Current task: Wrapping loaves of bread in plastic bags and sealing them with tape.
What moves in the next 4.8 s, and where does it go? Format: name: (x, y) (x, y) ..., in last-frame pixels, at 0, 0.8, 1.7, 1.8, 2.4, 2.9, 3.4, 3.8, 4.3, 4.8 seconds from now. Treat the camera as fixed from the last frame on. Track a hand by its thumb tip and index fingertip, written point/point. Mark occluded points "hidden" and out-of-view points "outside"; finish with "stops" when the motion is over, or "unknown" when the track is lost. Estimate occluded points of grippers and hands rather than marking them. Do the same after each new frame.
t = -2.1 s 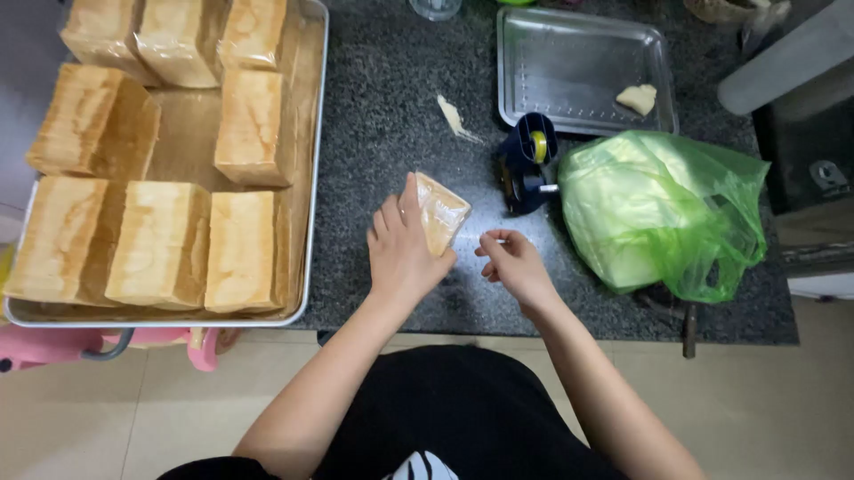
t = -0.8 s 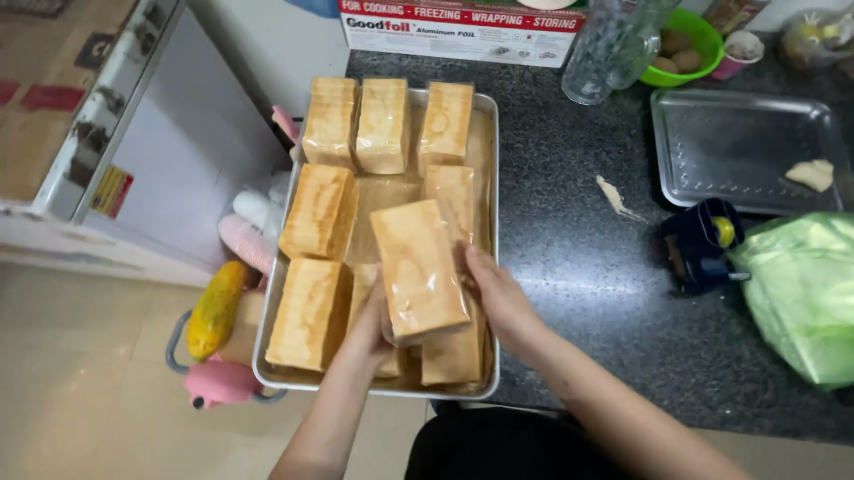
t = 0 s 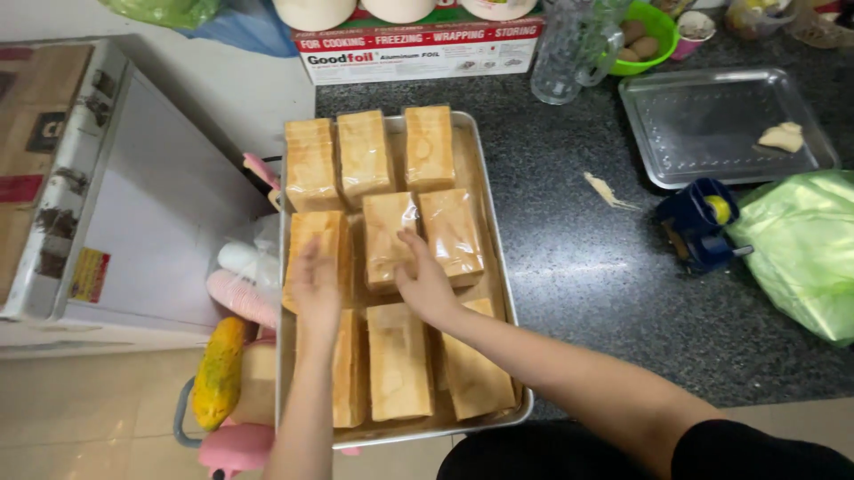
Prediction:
plastic-wrapped bread loaf: (391, 237) (414, 231) stops
golden bread loaf: (318, 256) (334, 258) (656, 274) (677, 275) (672, 283) (697, 284) (692, 279) (698, 278) stops
left hand: (328, 258)/(315, 238) (301, 274)/(294, 293) (714, 340)/(744, 300) (729, 346)/(763, 303) (676, 295)/(638, 268) (640, 246)/(650, 254) (637, 245)/(645, 258) (654, 244)/(660, 250) (596, 277)/(591, 306) (587, 317)/(559, 278)
right hand: (396, 276)/(398, 235) (310, 231)/(334, 209) (664, 274)/(631, 270) (688, 286)/(660, 280) (734, 281)/(712, 282) (781, 243)/(706, 264) (776, 240)/(707, 261) (764, 232)/(695, 254) outside outside

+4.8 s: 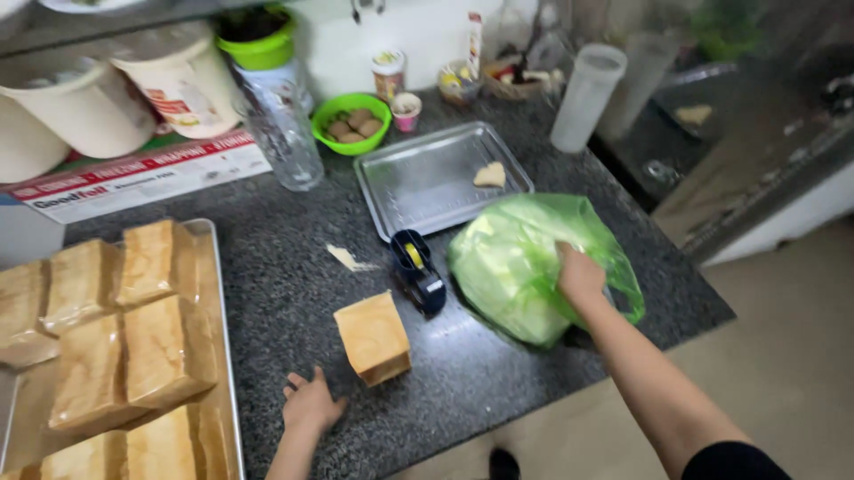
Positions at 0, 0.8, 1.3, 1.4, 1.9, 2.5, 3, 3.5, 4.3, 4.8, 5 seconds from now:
clear plastic bag: hidden hidden (512, 161) (463, 199) (357, 376) (387, 368) (325, 327) (294, 313) (292, 337) outside (365, 469)
clear plastic bag: hidden hidden hidden hidden hidden (417, 378) (589, 253) (563, 245) (521, 307) stops
green plastic carrier bag: (536, 267) (542, 274) (523, 286) stops
left hand: (342, 402)/(312, 369) (353, 398)/(313, 372) (274, 369)/(261, 343) (302, 369)/(275, 330) (284, 369)/(262, 357) (343, 366)/(341, 359) (263, 349)/(280, 334) (249, 393)/(249, 370) (255, 419)/(249, 402) outside/(244, 419) (319, 474)/(316, 429)
right hand: (562, 260)/(562, 245) (574, 233)/(577, 238) (584, 203)/(596, 193) (536, 204)/(543, 215) (429, 262)/(389, 299) (463, 316)/(475, 328) (621, 259)/(610, 258) (523, 291)/(515, 268) (377, 358)/(372, 330) (330, 455)/(324, 444) (343, 432)/(332, 422)

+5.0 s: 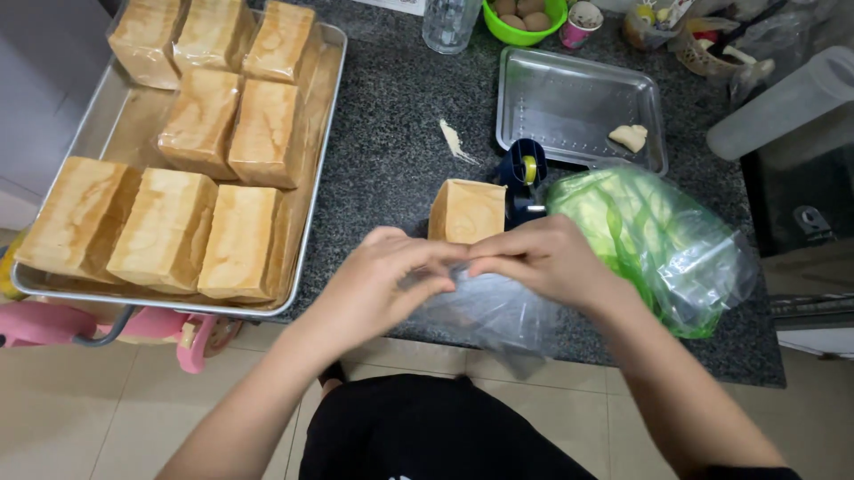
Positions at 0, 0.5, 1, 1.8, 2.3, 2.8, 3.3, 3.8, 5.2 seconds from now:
golden bread loaf: (467, 216) (467, 216) (467, 216) (467, 216) (467, 216) (467, 216) (467, 216) (466, 226) (427, 225)
clear plastic bag: (487, 309) (490, 288) (508, 251) (469, 257) (485, 256) (493, 258) (492, 183) (473, 212) (409, 207)
left hand: (449, 292)/(465, 255) (459, 263)/(417, 267) (468, 47)/(463, 95) (451, 193)/(449, 197) (447, 193)/(445, 207) (471, 283)/(489, 273) (404, 148)/(410, 144) (433, 223)/(432, 227) (451, 300)/(408, 248)
right hand: (474, 273)/(469, 259) (579, 301)/(609, 295) (653, 106)/(649, 129) (522, 193)/(521, 196) (503, 185)/(499, 192) (505, 210)/(500, 207) (500, 220)/(492, 216) (492, 224)/(484, 228) (448, 284)/(454, 231)

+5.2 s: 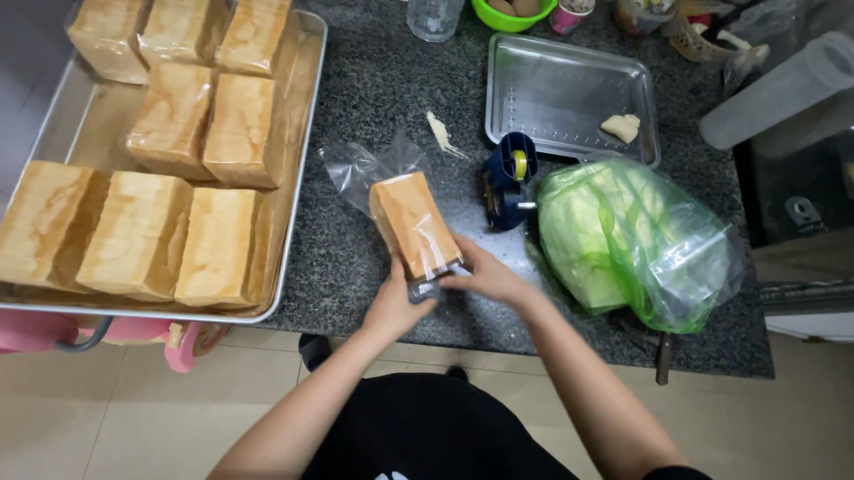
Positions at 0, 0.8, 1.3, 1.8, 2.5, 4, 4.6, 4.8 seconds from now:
golden bread loaf: (415, 227) (427, 262) (467, 243) (458, 243) (455, 242) (453, 236) stops
clear plastic bag: (396, 208) (434, 249) (475, 224) (468, 226) (463, 222) (455, 212) (465, 198) (461, 200)
left hand: (441, 303)/(396, 249) (389, 201)/(373, 225) (484, 279)/(489, 234) (435, 237)/(439, 220) (456, 284)/(407, 218) (479, 262)/(474, 228) (492, 245)/(487, 255) (472, 256)/(472, 255)
right hand: (438, 287)/(444, 232) (507, 253)/(522, 274) (494, 209)/(516, 182) (491, 186)/(494, 181) (475, 297)/(500, 239) (478, 257)/(500, 224) (492, 261)/(485, 235) (488, 264)/(481, 240)

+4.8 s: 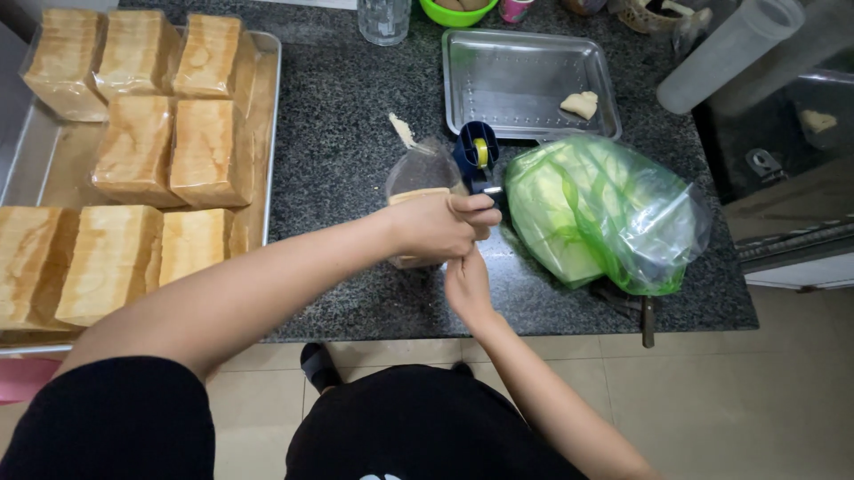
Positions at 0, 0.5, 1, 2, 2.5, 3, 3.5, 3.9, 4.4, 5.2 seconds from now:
clear plastic bag: (424, 189) (421, 218) (419, 217) (423, 205) (424, 201) (418, 200) (424, 213) (432, 200) stops
left hand: (440, 242)/(440, 242) (458, 171)/(437, 169) (463, 202)/(480, 208) (342, 187)/(322, 134) (406, 247)/(388, 220) (412, 245)/(387, 215) (409, 248)/(388, 220) (406, 248)/(382, 218) (405, 247)/(386, 212) (428, 265)/(431, 230)
right hand: (461, 248)/(452, 226) (455, 223)/(450, 198) (456, 230)/(455, 209) (455, 239)/(460, 214) (448, 231)/(452, 207) (398, 245)/(384, 240) (392, 186)/(396, 181) (501, 137)/(512, 113) (453, 236)/(462, 198) (445, 230)/(438, 207)

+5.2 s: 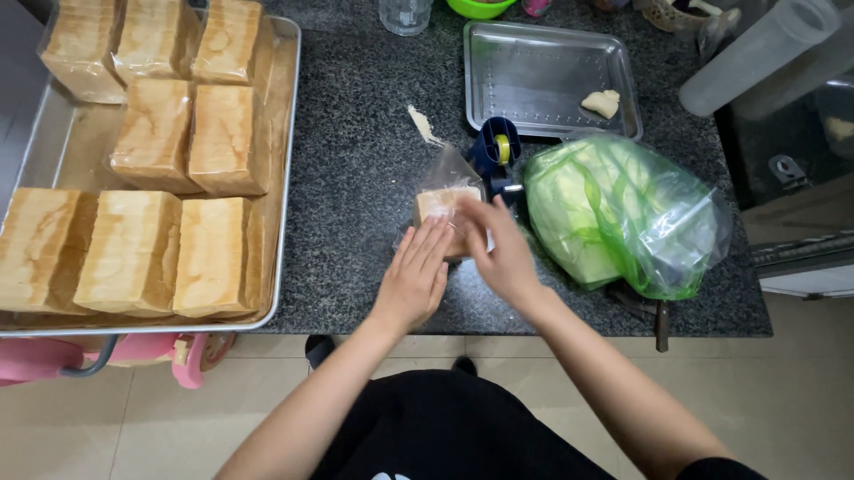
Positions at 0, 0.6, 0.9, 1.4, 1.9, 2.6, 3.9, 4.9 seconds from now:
clear plastic bag: (448, 200) (453, 212) (452, 223) (448, 219) (457, 215) (462, 214) (453, 218) (453, 217)
left hand: (447, 262)/(452, 227) (457, 261)/(470, 226) (456, 262)/(468, 230) (438, 273)/(472, 276) (451, 260)/(465, 230) (457, 256)/(471, 229) (449, 261)/(466, 232) (465, 259)/(466, 233)
right hand: (466, 227)/(459, 203) (454, 202)/(436, 170) (448, 208)/(434, 196) (467, 245)/(435, 219) (532, 182)/(539, 179) (528, 174)/(528, 182) (511, 218)/(510, 215) (488, 265)/(501, 259)

